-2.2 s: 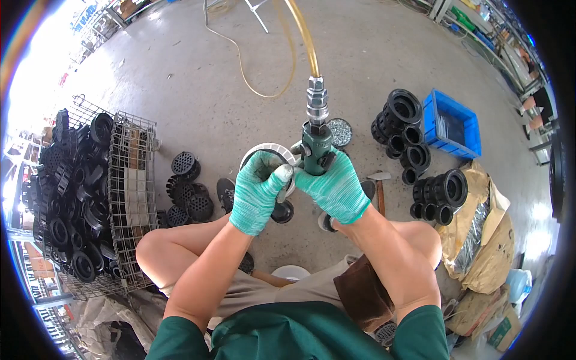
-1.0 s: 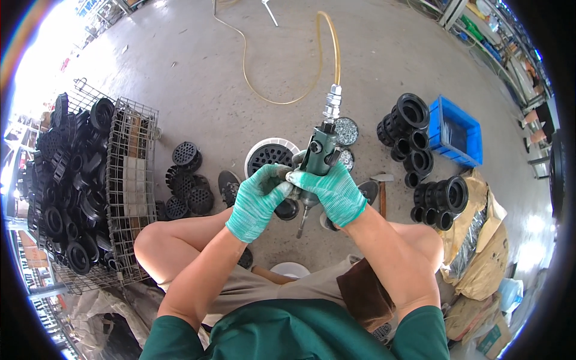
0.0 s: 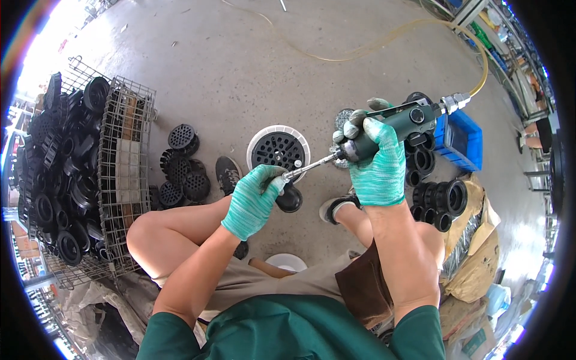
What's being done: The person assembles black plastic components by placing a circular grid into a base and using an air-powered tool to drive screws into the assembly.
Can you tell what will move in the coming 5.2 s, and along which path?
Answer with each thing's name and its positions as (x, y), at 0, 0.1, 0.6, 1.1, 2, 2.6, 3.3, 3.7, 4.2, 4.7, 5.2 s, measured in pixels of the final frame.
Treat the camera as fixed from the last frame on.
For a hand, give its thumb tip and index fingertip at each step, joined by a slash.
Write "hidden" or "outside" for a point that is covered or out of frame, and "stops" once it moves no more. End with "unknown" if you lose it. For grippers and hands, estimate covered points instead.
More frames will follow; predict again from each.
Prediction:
green pneumatic screwdriver: (392, 129) (393, 131) (383, 132) (362, 129) (327, 113) (294, 115) (287, 116) (287, 113) (287, 110) (332, 65) (419, 128)
silver screw with washer: (284, 178) (282, 177) (278, 186) (272, 166) (273, 137) stops
left hand: (284, 179)/(285, 172) (284, 179)/(285, 175) (281, 187)/(285, 187) (280, 175)/(277, 160) (286, 148)/(280, 135) (289, 147)/(285, 136) (289, 145)/(285, 133) (291, 147)/(285, 135) (292, 147)/(286, 135) (283, 145)/(279, 136) (341, 147)/(344, 142)
right hand: (370, 123)/(373, 102) (372, 124)/(374, 102) (360, 133)/(360, 107) (331, 126)/(340, 103) (297, 118)/(303, 96) (267, 128)/(265, 107) (264, 127)/(261, 110) (266, 127)/(262, 112) (265, 127)/(262, 111) (300, 79)/(300, 59) (401, 142)/(397, 126)

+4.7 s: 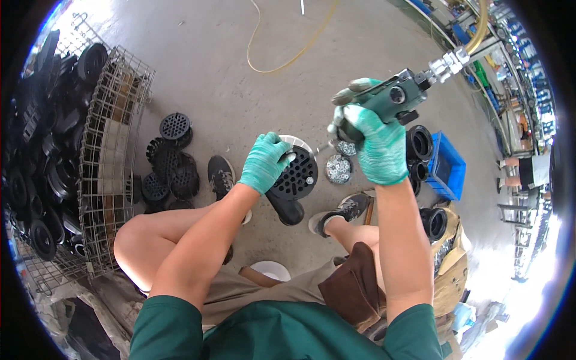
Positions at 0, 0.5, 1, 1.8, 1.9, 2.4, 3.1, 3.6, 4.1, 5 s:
green pneumatic screwdriver: (385, 103) (431, 169) (441, 186) (448, 175) (448, 178) (450, 178) (447, 183) (440, 181) (428, 170) (364, 176)
left hand: (291, 156)/(288, 146) (346, 167)/(349, 161) (326, 170)/(325, 170) (336, 154)/(338, 150) (335, 154)/(338, 152) (350, 146)/(347, 146) (326, 171)/(325, 170) (321, 169)/(321, 165) (368, 168)/(370, 165) (324, 205)/(330, 192)
right hand: (353, 108)/(353, 86) (416, 180)/(412, 163) (424, 196)/(423, 180) (431, 183)/(435, 178) (430, 183)/(434, 180) (429, 185)/(433, 175) (425, 188)/(427, 175) (423, 190)/(424, 176) (414, 178)/(414, 172) (345, 192)/(347, 186)

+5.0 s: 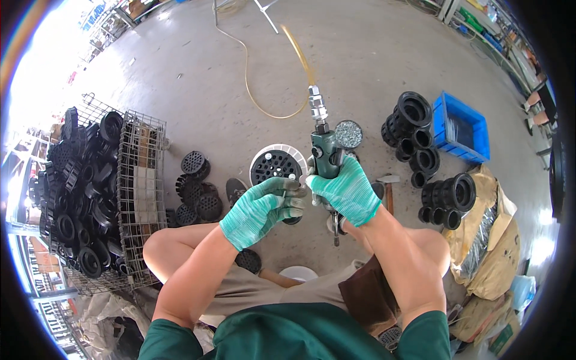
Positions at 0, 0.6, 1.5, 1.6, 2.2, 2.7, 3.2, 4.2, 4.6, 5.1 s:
green pneumatic screwdriver: (326, 157) (309, 167) (301, 182) (299, 183) (292, 191) (296, 189) (305, 184) (305, 180) (292, 184) (332, 136)
silver screw with washer: (284, 193) (290, 190) hidden hidden hidden hidden hidden hidden hidden (267, 206)
left hand: (283, 191)/(297, 181) (286, 204)/(291, 176) (280, 210)/(281, 201) (280, 211)/(281, 202) (280, 220)/(283, 209) (285, 217)/(281, 204) (287, 204)/(265, 156) (278, 205)/(275, 177) (278, 210)/(274, 198) (265, 210)/(264, 208)
right hand: (308, 177)/(313, 171) (300, 194)/(296, 180) (289, 205)/(291, 196) (287, 207)/(290, 198) (283, 213)/(287, 206) (282, 206)/(285, 201) (290, 204)/(294, 197) (289, 197)/(292, 188) (278, 197)/(279, 190) (313, 133)/(319, 115)

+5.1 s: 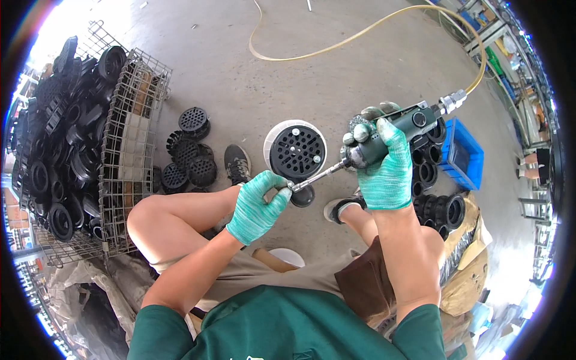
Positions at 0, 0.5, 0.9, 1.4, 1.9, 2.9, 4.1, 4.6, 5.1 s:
green pneumatic screwdriver: (396, 133) (394, 136) (378, 140) (357, 140) (358, 138) (322, 141) (302, 153) (307, 148) (300, 150)
silver screw with washer: (290, 184) (287, 188) (286, 182) (284, 163) (288, 165) hidden hidden hidden hidden
left hand: (288, 189)/(287, 186) (288, 190)/(288, 188) (288, 185)/(287, 178) (284, 167)/(283, 158) (291, 173)/(287, 157) (304, 183)/(292, 136) (307, 180)/(293, 137) (306, 181)/(292, 137) (304, 176)/(294, 138)
right hand: (382, 125)/(384, 108) (382, 123)/(386, 110) (364, 134)/(369, 115) (335, 141)/(343, 119) (338, 140)/(348, 118) (294, 154)/(297, 128) (281, 164)/(278, 143) (284, 161)/(282, 141) (280, 162)/(276, 144)

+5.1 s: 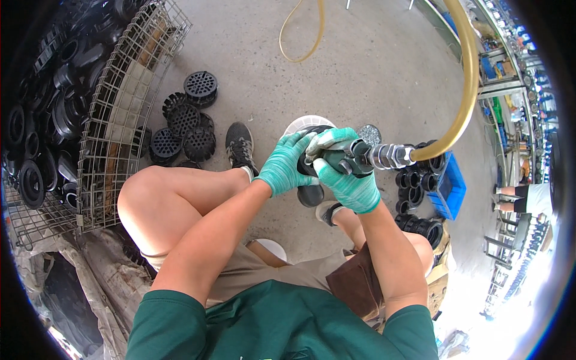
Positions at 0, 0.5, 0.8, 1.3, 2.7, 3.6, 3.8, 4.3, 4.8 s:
green pneumatic screwdriver: (347, 159) (351, 155) (352, 154) (350, 153) (376, 126) (386, 150) (391, 156) (390, 159) (408, 147)
left hand: (319, 177)/(313, 135) (318, 181)/(316, 134) (318, 181)/(317, 134) (318, 182)/(316, 136) (352, 163)/(353, 142) (362, 171)/(356, 153) (366, 179)/(365, 165) (368, 199)/(364, 189) (345, 173)/(344, 133)
right hand: (320, 164)/(324, 147) (321, 164)/(327, 142) (321, 163)/(327, 141) (318, 161)/(321, 138) (353, 129)/(365, 101) (372, 149)/(375, 140) (373, 158)/(372, 159) (373, 165)/(370, 159) (386, 137)/(391, 118)

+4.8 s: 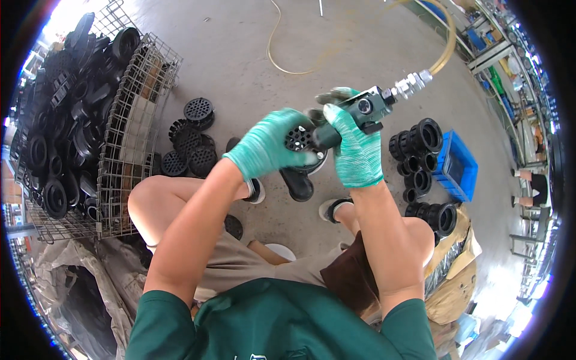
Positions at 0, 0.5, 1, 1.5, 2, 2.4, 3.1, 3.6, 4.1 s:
green pneumatic screwdriver: (356, 114) (324, 126) (308, 141) (312, 139) (309, 137) (307, 134) (305, 134) (306, 133) (345, 89)
left hand: (309, 157)/(302, 122) (299, 174)/(291, 134) (301, 170)/(294, 135) unknown
right hand: (328, 111)/(333, 93) (298, 128)/(305, 108) (283, 147)/(284, 133) (284, 147)/(282, 131) (284, 145)/(283, 131) (284, 143)/(281, 130) (281, 146)/(277, 130) (281, 144)/(278, 127) (316, 91)/(321, 70)

